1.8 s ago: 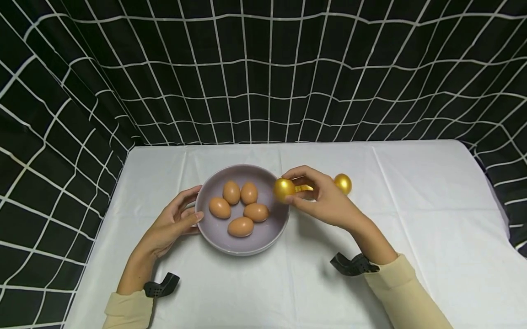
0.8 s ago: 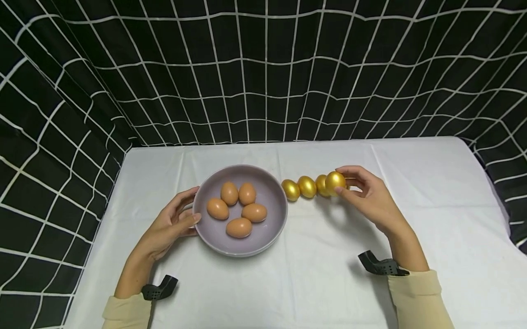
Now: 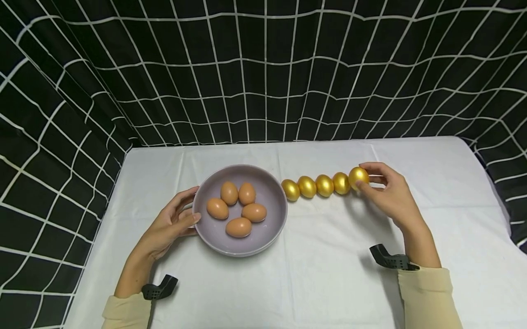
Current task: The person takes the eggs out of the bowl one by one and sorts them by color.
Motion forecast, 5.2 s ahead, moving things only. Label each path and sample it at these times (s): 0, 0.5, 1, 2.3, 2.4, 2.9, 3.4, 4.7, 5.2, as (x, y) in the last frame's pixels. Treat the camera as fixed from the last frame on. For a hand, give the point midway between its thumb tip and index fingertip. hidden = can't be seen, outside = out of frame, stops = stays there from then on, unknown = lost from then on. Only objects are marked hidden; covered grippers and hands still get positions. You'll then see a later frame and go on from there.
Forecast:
right hand: (360, 174) (362, 177) (362, 178) (341, 174) (333, 175) (292, 179) (260, 203) (260, 216) (262, 203)

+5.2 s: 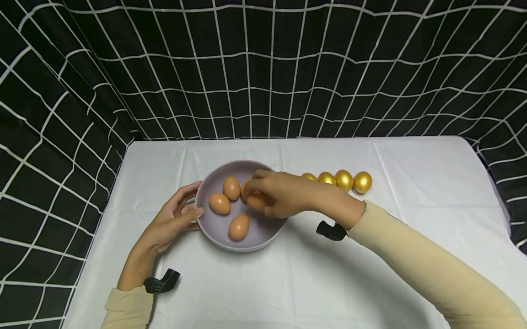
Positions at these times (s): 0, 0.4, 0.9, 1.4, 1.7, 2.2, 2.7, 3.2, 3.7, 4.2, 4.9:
brown egg: (257, 201) (266, 194) (281, 190) (299, 192) (305, 197) (304, 206) (302, 209) (301, 208) stops
right hand: (265, 200) (275, 193) (290, 186) (307, 188) (311, 191) (309, 199) (307, 202) (309, 201) (301, 194) (274, 198) (253, 214)

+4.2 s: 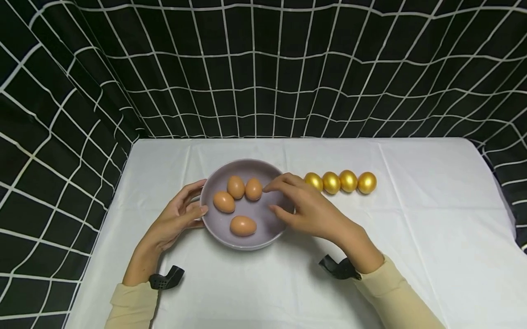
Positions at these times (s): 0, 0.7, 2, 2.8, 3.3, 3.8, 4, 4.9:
brown egg: (243, 226) (243, 226) hidden (239, 220) (250, 211) (265, 206) (272, 203) (306, 195)
right hand: (278, 197) (258, 213) (247, 225) (252, 218) (261, 209) (277, 204) (284, 202) (315, 192)

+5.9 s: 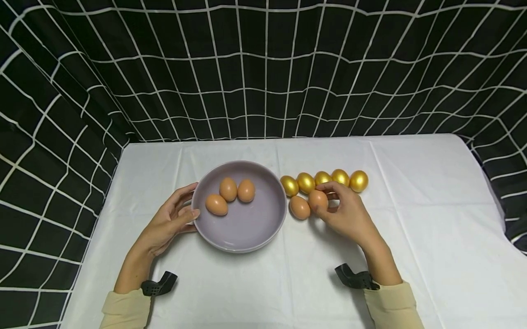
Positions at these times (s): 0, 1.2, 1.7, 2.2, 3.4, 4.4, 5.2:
right hand: (323, 195) (323, 198) (324, 190) (305, 185) (260, 184) (255, 190) (254, 190)

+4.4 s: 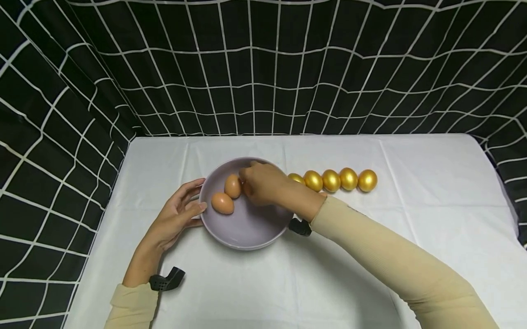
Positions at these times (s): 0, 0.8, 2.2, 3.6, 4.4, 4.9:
brown egg: (249, 188) hidden (265, 181) (323, 189) (342, 194) (345, 200)
right hand: (262, 187) (261, 188) (275, 179) (328, 185) (345, 188) (347, 193)

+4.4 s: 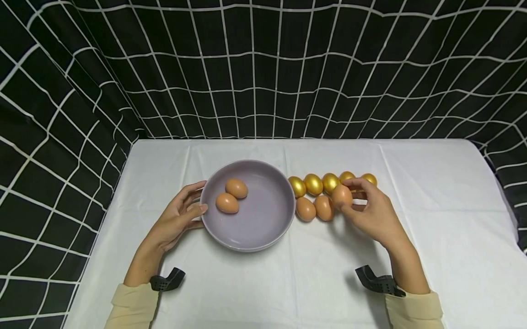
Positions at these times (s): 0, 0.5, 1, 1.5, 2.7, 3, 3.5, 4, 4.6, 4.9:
brown egg: (342, 196) (345, 203) (342, 209) stops
right hand: (345, 191) (346, 196) (344, 200) (343, 201) (294, 188) (274, 185) (248, 189) (234, 198) (233, 203) (235, 205)

